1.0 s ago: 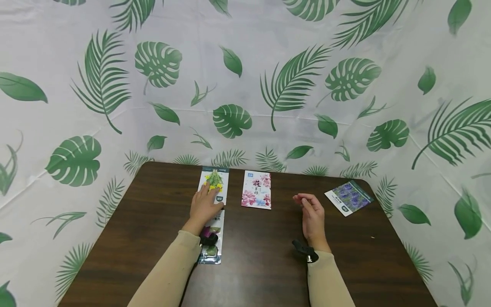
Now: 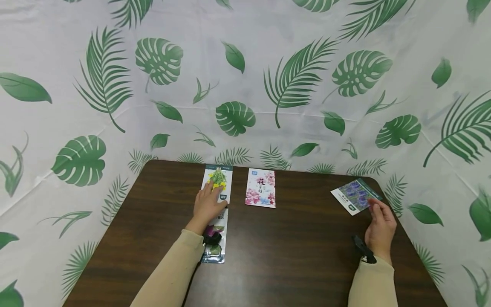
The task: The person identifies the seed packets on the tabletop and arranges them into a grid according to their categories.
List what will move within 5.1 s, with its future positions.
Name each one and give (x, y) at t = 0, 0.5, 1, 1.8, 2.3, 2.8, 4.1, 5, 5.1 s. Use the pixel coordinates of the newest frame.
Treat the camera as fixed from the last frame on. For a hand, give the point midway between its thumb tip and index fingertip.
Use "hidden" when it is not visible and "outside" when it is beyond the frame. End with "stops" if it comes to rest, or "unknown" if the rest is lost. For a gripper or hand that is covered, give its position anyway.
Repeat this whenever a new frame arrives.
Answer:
purple lavender seed packet: (356, 197) (355, 197) (356, 197) (354, 198) (350, 203) (351, 208) (338, 215) (320, 228) (317, 230)
right hand: (376, 200) (373, 199) (360, 200) (354, 203) (350, 205) (350, 205) (337, 212) (319, 222) (315, 224)

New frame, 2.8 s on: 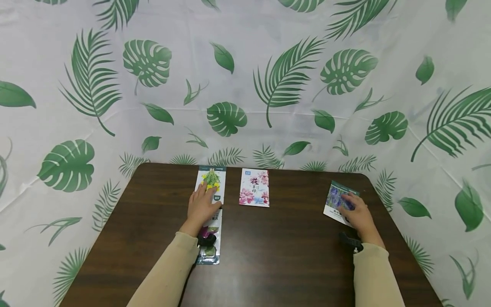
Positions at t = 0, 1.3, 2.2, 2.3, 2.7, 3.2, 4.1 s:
purple lavender seed packet: (343, 205) (331, 212) (313, 225) (310, 227) (298, 232) (285, 237) hidden
right hand: (342, 201) (329, 208) (312, 220) (308, 221) (296, 227) (281, 234) unknown

